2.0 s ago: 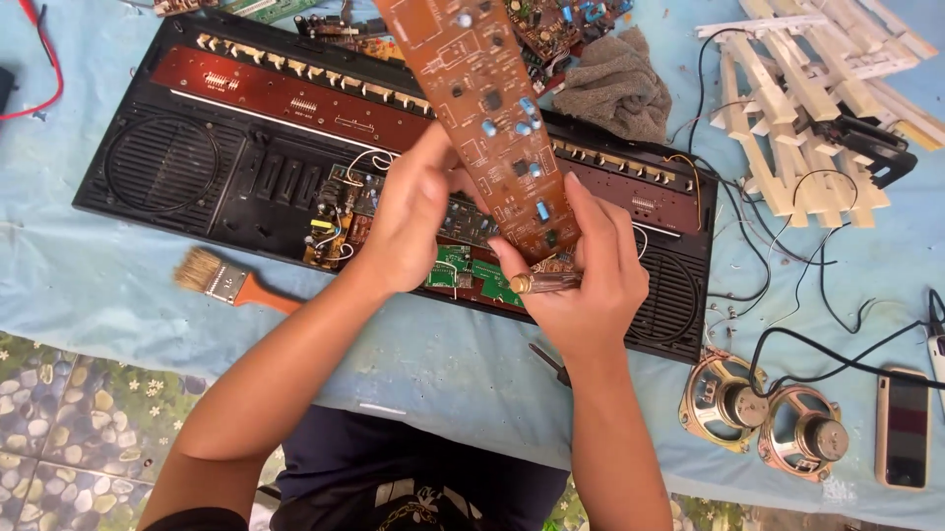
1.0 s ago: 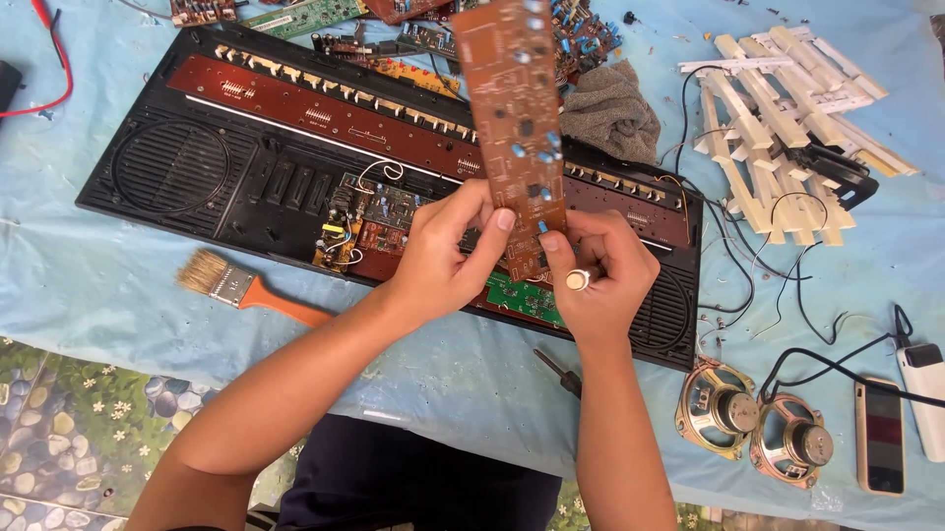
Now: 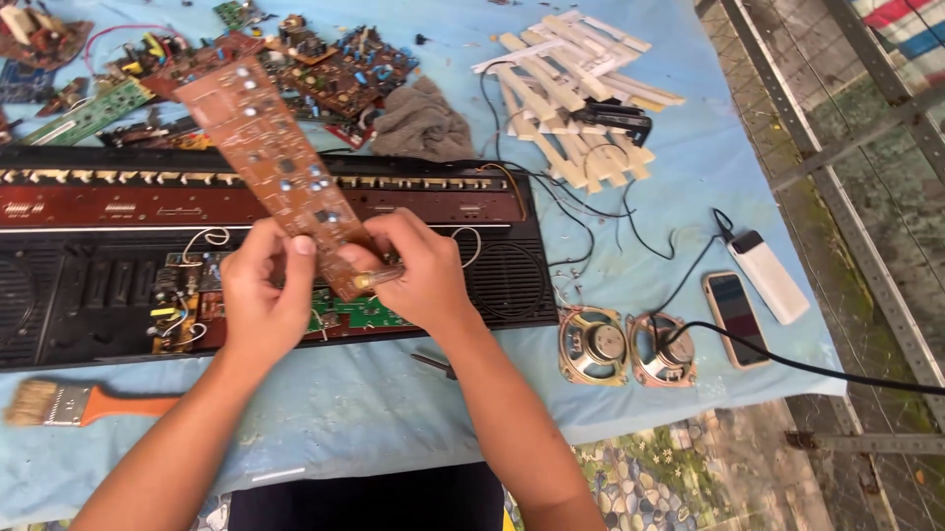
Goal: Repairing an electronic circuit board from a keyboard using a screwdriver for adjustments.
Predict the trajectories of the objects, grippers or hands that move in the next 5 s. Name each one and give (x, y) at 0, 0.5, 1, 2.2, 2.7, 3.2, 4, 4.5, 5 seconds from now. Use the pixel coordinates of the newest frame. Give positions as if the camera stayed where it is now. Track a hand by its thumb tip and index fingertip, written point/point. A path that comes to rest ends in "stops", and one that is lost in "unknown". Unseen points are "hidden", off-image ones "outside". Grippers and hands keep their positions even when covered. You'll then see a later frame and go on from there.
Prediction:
brown circuit board with blue capacitors: (281, 171) (279, 183) (275, 171) (375, 235) (363, 245) (361, 244) (366, 239) (354, 247) (356, 243)
clear-handled tester screwdriver: (381, 276) (368, 283) (367, 291) (445, 309) (447, 306) (445, 312) (438, 321) (413, 337) (420, 324)
left hand: (301, 237)/(316, 246) (294, 243)/(302, 250) (289, 238)/(292, 230) (322, 297)/(353, 271) (312, 298)/(345, 292) (302, 298)/(337, 305) (299, 287)/(334, 278) (321, 278)/(319, 293) (291, 280)/(328, 282)
right hand: (340, 245)/(364, 234) (352, 264)/(354, 209) (333, 301)/(360, 188) (407, 265)/(408, 290) (403, 266)/(417, 297) (404, 270)/(415, 299) (398, 275)/(414, 298) (378, 290)/(400, 307) (385, 277)/(407, 299)

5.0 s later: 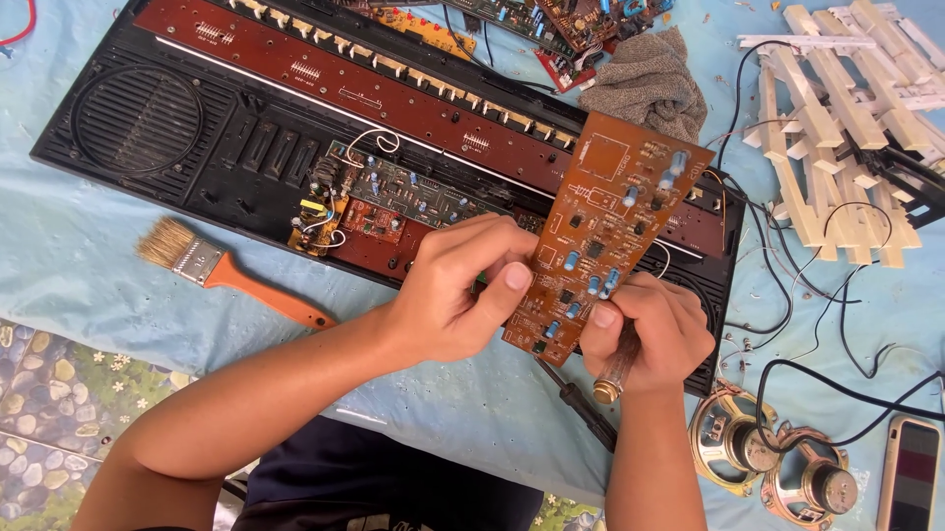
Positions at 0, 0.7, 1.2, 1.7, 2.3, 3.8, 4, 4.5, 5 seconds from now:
brown circuit board with blue capacitors: (598, 236) (568, 266) (478, 263) (459, 274) (451, 276) (454, 281) (455, 283) (452, 281) (458, 288)
clear-handled tester screwdriver: (620, 358) (664, 360) (693, 355) (589, 456) (586, 452) (590, 446) (593, 442) (587, 438) (596, 437)
left hand: (522, 253)/(546, 265) (508, 254)/(563, 231) (389, 183)/(525, 202) (355, 210)/(496, 214) (350, 256)/(497, 244) (338, 283)/(495, 264) (342, 285)/(498, 267) (342, 281)/(497, 263) (350, 284)/(501, 269)
right hand: (610, 289)/(607, 316) (624, 294)/(609, 322) (802, 426)/(709, 288) (559, 414)/(529, 398) (557, 425)/(517, 396) (549, 425)/(504, 397) (556, 422)/(503, 393) (531, 424)/(494, 397) (559, 418)/(507, 394)

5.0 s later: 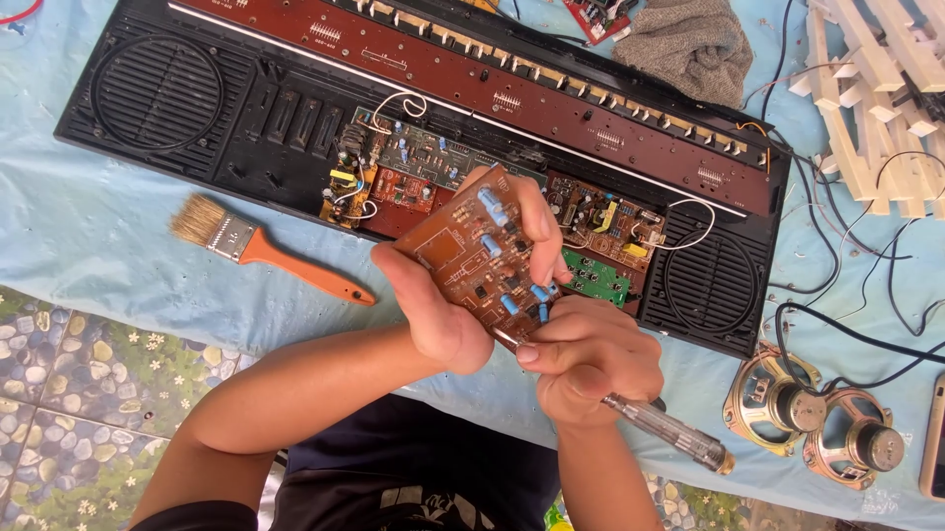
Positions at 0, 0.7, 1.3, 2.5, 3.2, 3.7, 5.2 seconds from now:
clear-handled tester screwdriver: (626, 409) (625, 410) (626, 409) (622, 409) (622, 410) (623, 410) (590, 376)
left hand: (366, 258)/(527, 237) (368, 248)/(532, 231) (370, 253)/(536, 233) (372, 251)/(534, 234) (370, 250)/(535, 235) (372, 251)/(535, 230) (453, 245)/(502, 201)
right hand: (589, 392)/(531, 363) (589, 385)/(531, 362) (590, 393)/(530, 361) (583, 398)/(528, 366) (585, 394)/(530, 363) (585, 398)/(531, 363) (537, 355)/(524, 357)

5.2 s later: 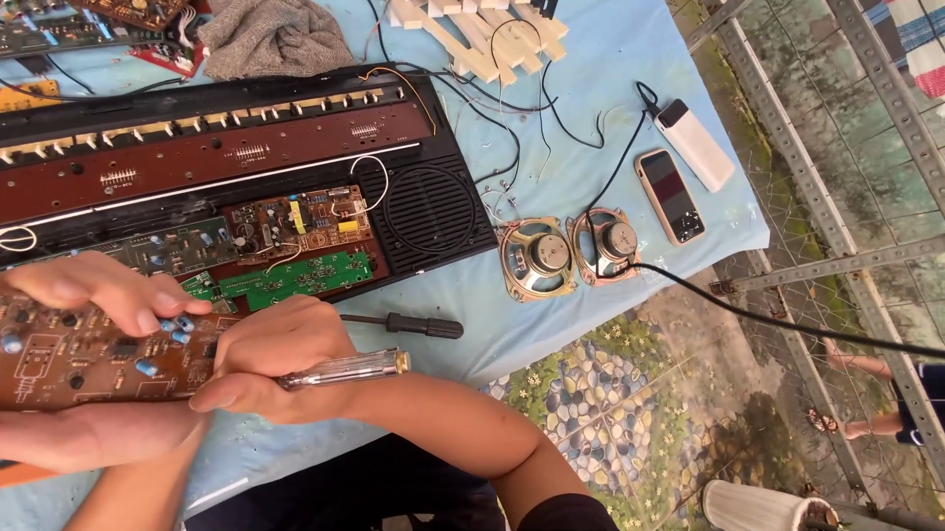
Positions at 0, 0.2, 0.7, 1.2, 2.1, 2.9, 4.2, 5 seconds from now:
brown circuit board with blue capacitors: (96, 347) (98, 343) (65, 348) (58, 364) (67, 348) (32, 361) (61, 340) (32, 347)
clear-handled tester screwdriver: (303, 379) (304, 376) (343, 375) (344, 387) (322, 390) (328, 389) (332, 366) (326, 370)
left hand: outside/(79, 294) (37, 373)/(72, 286) outside/(106, 295) outside/(80, 249) outside/(20, 245) outside/(76, 281) outside/(84, 258) outside/(74, 273)
right hand: (201, 411)/(231, 409) (201, 400)/(238, 403) (234, 380)/(248, 400) (290, 394)/(273, 391) (240, 381)/(249, 384) (257, 382)/(268, 382) (256, 356)/(247, 364) (242, 370)/(241, 370)

